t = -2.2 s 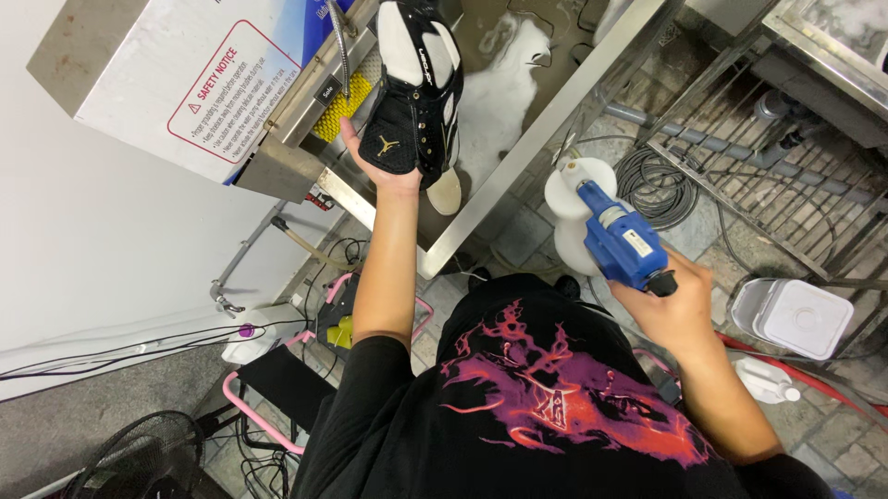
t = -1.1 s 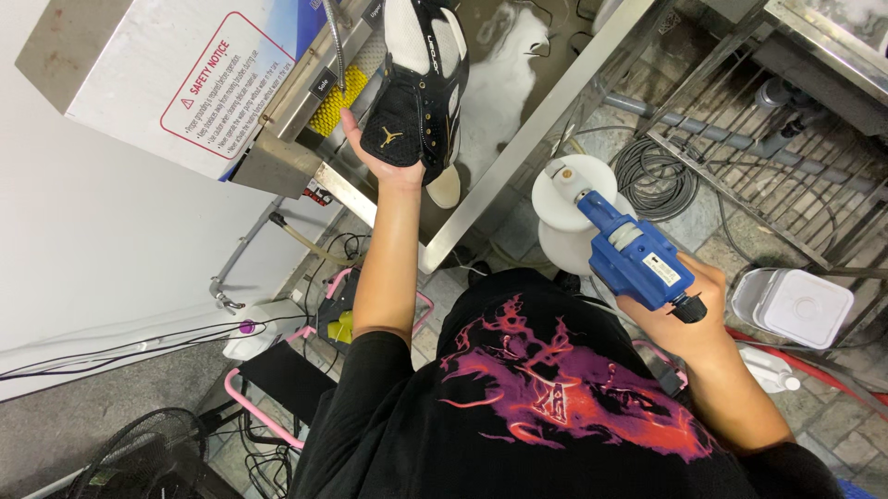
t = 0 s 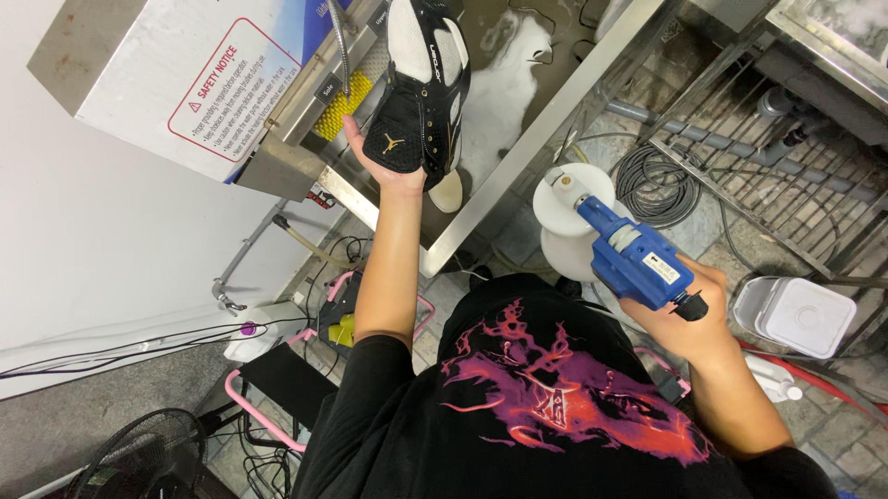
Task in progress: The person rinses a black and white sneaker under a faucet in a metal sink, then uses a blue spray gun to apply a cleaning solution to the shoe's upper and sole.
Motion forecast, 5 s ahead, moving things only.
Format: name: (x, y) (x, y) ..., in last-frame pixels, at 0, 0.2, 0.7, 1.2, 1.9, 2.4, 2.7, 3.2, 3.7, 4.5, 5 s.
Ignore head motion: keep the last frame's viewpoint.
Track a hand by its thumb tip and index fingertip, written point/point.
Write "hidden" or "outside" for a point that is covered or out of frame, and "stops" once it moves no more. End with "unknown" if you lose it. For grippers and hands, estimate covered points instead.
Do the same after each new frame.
blue spray gun with white bottle: (619, 244) (621, 242) (621, 240) (617, 237) (615, 238) (619, 234) (611, 237) (617, 233) (620, 232) stops

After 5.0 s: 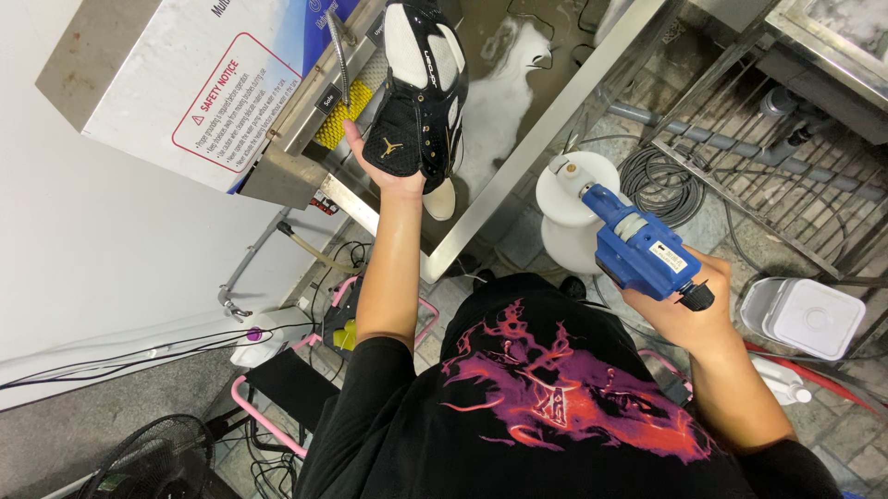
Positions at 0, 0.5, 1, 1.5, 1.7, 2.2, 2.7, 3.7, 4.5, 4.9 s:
blue spray gun with white bottle: (624, 231) (623, 218) (598, 256) (600, 264) (603, 269) (604, 262) (607, 256) (606, 250) (605, 252) (616, 248)
right hand: (628, 286)/(634, 261) (624, 277)/(637, 242) (613, 305)/(623, 270) (610, 307)/(621, 262) (609, 308)/(623, 262) (611, 305)/(624, 259) (613, 294)/(625, 256) (609, 291)/(620, 249) (612, 294)/(625, 254) (623, 291)/(632, 247)

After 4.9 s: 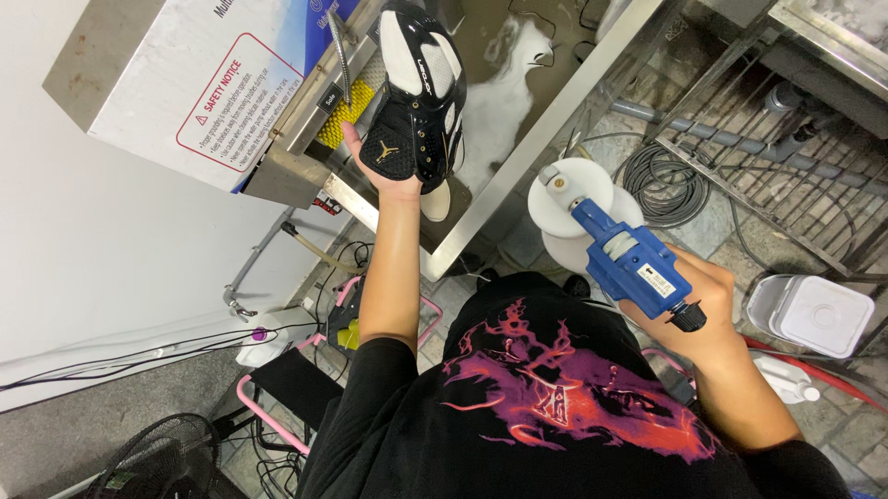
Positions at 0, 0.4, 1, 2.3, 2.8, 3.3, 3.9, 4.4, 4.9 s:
black and white sneaker: (418, 97) (416, 98) (416, 99) (416, 98) (417, 98) (417, 97) (416, 96) (415, 96) (398, 104)
blue spray gun with white bottle: (616, 249) (615, 251) (621, 252) (617, 250) (624, 247) (626, 244) (623, 245) (620, 250) (604, 226)
left hand: (343, 122)/(399, 87) (342, 124)/(397, 89) (342, 124)/(398, 89) (341, 124)/(394, 90) (343, 125)/(397, 91) (342, 125)/(395, 91) (338, 124)/(396, 89) (336, 125)/(393, 90) (327, 127)/(376, 90)
right hand: (623, 293)/(632, 249) (623, 296)/(629, 256) (628, 296)/(633, 259) (626, 300)/(631, 263) (630, 294)/(636, 264) (632, 293)/(640, 262) (630, 296)/(637, 257) (630, 302)/(634, 271) (621, 279)/(635, 250)

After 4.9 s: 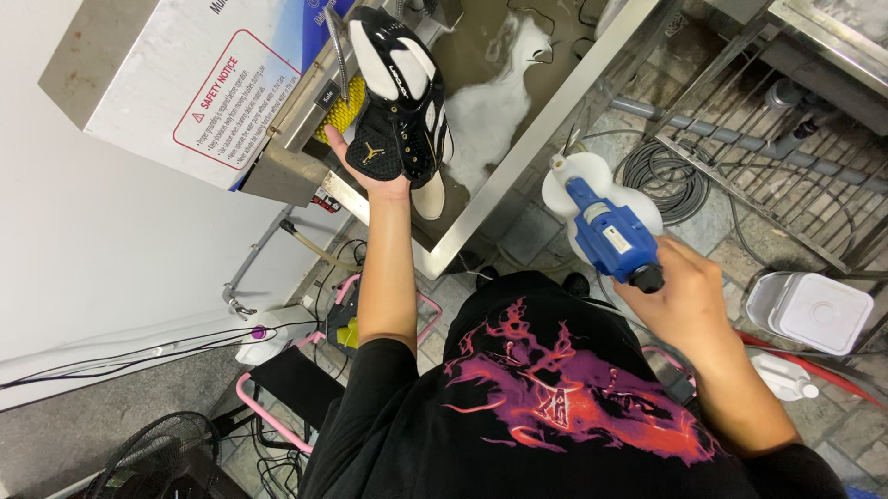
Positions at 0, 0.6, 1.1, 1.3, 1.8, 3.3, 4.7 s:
black and white sneaker: (395, 101) (399, 104) (403, 103) (404, 103) (409, 105) (410, 103) (421, 104)
blue spray gun with white bottle: (601, 222) (591, 265) (591, 264) (591, 264) (596, 262) (589, 256) (604, 241)
left hand: (325, 125)/(373, 87) (329, 130)/(381, 94) (330, 129)/(385, 92) (331, 128)/(386, 92) (334, 128)/(390, 94) (332, 127)/(391, 92) (339, 125)/(397, 91)
right hand: (618, 275)/(632, 245) (620, 308)/(627, 268) (626, 306)/(627, 267) (624, 301)/(627, 265) (615, 305)/(626, 262) (611, 306)/(621, 265) (614, 294)/(628, 245)

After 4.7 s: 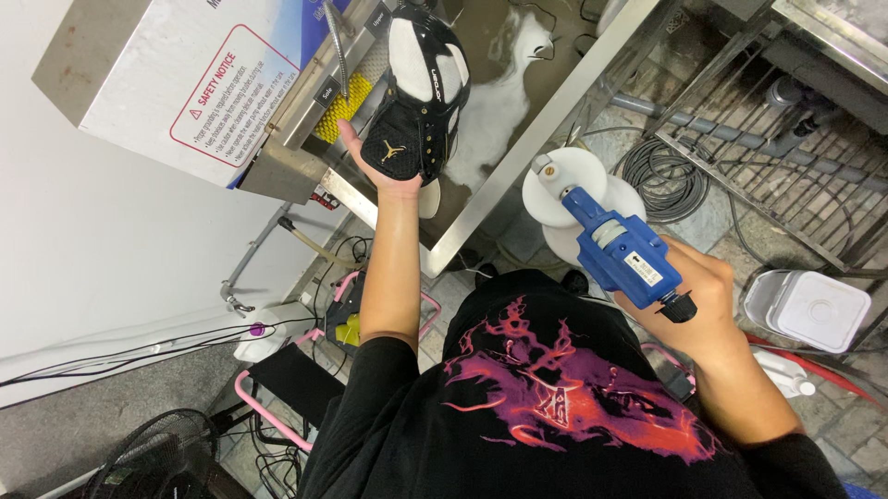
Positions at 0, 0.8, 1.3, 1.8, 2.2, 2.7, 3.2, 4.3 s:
black and white sneaker: (420, 100) (403, 78) (404, 78) (402, 79) (404, 77) (407, 83) (412, 86) (414, 86)
blue spray gun with white bottle: (606, 237) (616, 219) (612, 264) (614, 263) (619, 258) (620, 253) (620, 253) (635, 233)
left hand: (338, 121)/(397, 87) (374, 120)/(390, 82) (380, 118)/(399, 83) (384, 119)/(397, 87) (388, 118)/(400, 85) (398, 123)/(410, 91) (406, 127)/(417, 94) (409, 130)/(420, 96)
right hand: (616, 291)/(631, 241) (626, 281)/(640, 251) (628, 307)/(641, 259) (626, 302)/(635, 262) (629, 300)/(638, 257) (627, 300)/(637, 254) (628, 298)/(639, 251) (637, 281)/(650, 243)

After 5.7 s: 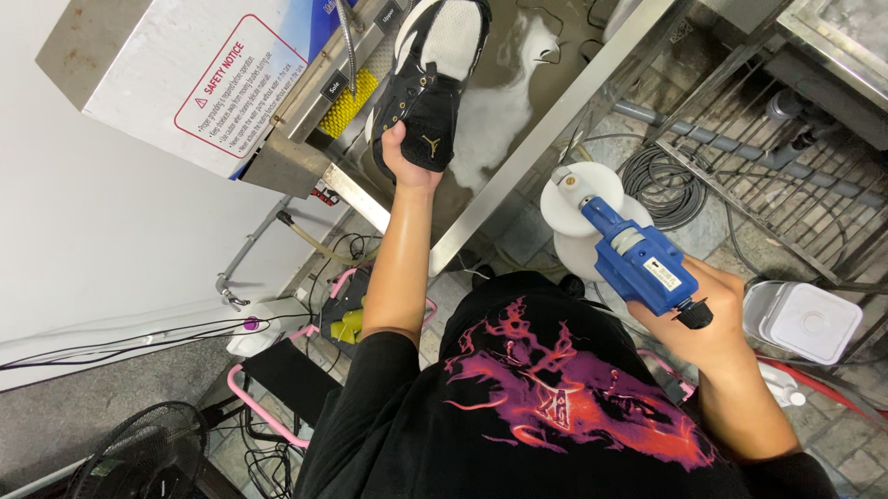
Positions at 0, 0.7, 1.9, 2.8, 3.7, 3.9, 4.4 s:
blue spray gun with white bottle: (624, 245) (626, 245) (647, 229) (649, 224) (634, 229) (633, 227) (631, 241)
left hand: (397, 126)/(415, 91) (424, 129)/(432, 95) (446, 140)/(446, 110) (449, 142)/(447, 114) (432, 135)/(437, 105) (422, 133)/(429, 101) (417, 132)/(431, 101)
right hand: (633, 302)/(642, 265) (633, 298)/(643, 259) (647, 284)/(659, 255) (648, 283)/(661, 256) (636, 287)/(646, 257) (635, 284)/(644, 256) (635, 297)/(644, 268)

